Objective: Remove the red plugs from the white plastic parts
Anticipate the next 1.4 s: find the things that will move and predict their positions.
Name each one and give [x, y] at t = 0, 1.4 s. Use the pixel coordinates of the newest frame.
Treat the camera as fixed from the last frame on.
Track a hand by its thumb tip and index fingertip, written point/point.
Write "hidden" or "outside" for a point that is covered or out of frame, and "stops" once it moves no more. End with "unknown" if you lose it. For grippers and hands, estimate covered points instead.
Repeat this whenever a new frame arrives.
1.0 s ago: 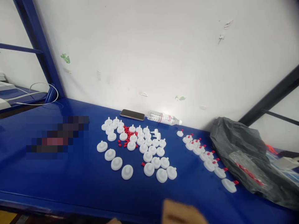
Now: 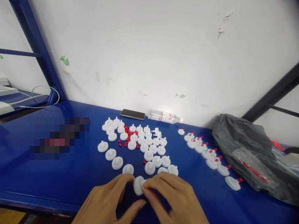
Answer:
right hand: [146, 190]/[141, 193] [144, 192]/[137, 182]

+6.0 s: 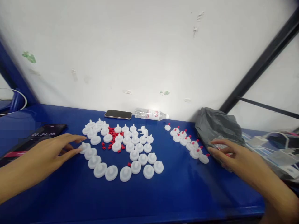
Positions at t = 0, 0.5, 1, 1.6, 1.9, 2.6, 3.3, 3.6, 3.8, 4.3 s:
white plastic nozzle cap: [204, 159] [204, 159] [207, 161] [129, 184] [128, 212] [127, 187] [78, 130] [87, 139] stops
white plastic nozzle cap: [195, 154] [195, 154] [195, 154] [195, 154] [195, 154] [195, 154] [195, 154] [195, 154] [195, 154] [206, 159]
small red plug: [208, 155] hidden hidden hidden hidden [145, 163] [117, 164] stops
right hand: [216, 148]/[215, 146] [198, 148]/[199, 152] [199, 149]/[203, 154] [132, 171]/[137, 183] [129, 192]/[140, 204] [139, 163]/[144, 170] [172, 140]/[169, 138] unknown

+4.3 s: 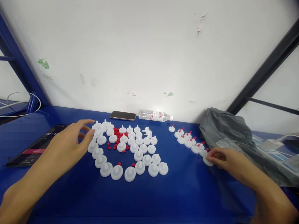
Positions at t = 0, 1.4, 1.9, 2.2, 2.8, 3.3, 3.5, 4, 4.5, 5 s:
white plastic nozzle cap: [208, 161] hidden [91, 206] [84, 149] [109, 149] [81, 134] [80, 136] [84, 137] stops
white plastic nozzle cap: [204, 153] [204, 153] [204, 153] [204, 153] [204, 153] [204, 153] [204, 153] [204, 153] [206, 156] [195, 152]
small red plug: [205, 151] [205, 151] [205, 151] [205, 151] hidden hidden hidden hidden hidden [201, 147]
right hand: [206, 156]/[210, 160] [156, 188]/[171, 223] [203, 136]/[205, 164] [146, 151]/[138, 142] [183, 144]/[176, 137] [196, 144]/[192, 141] [198, 144]/[194, 142] [195, 143]/[190, 141] [204, 147]/[202, 146] [198, 149]/[198, 147]

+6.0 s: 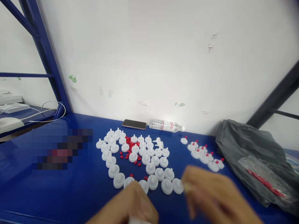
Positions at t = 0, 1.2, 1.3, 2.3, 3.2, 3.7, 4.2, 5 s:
white plastic nozzle cap: [138, 221] [104, 139] [117, 150] [163, 200] [162, 200] stops
white plastic nozzle cap: [213, 167] hidden hidden [214, 169] [160, 219] hidden hidden [185, 163]
small red plug: [217, 162] hidden hidden hidden [174, 209] hidden hidden hidden
left hand: [159, 203]/outside [111, 138]/[107, 138] [123, 148]/[119, 146] [162, 192]/[167, 190] [169, 222]/[170, 208] unknown
right hand: [202, 175]/[207, 210] [184, 164]/[181, 160] [186, 164]/[183, 162] [216, 165]/[214, 166] [161, 209]/outside [198, 175]/[210, 205] [170, 178]/[170, 200] [189, 153]/[190, 163]

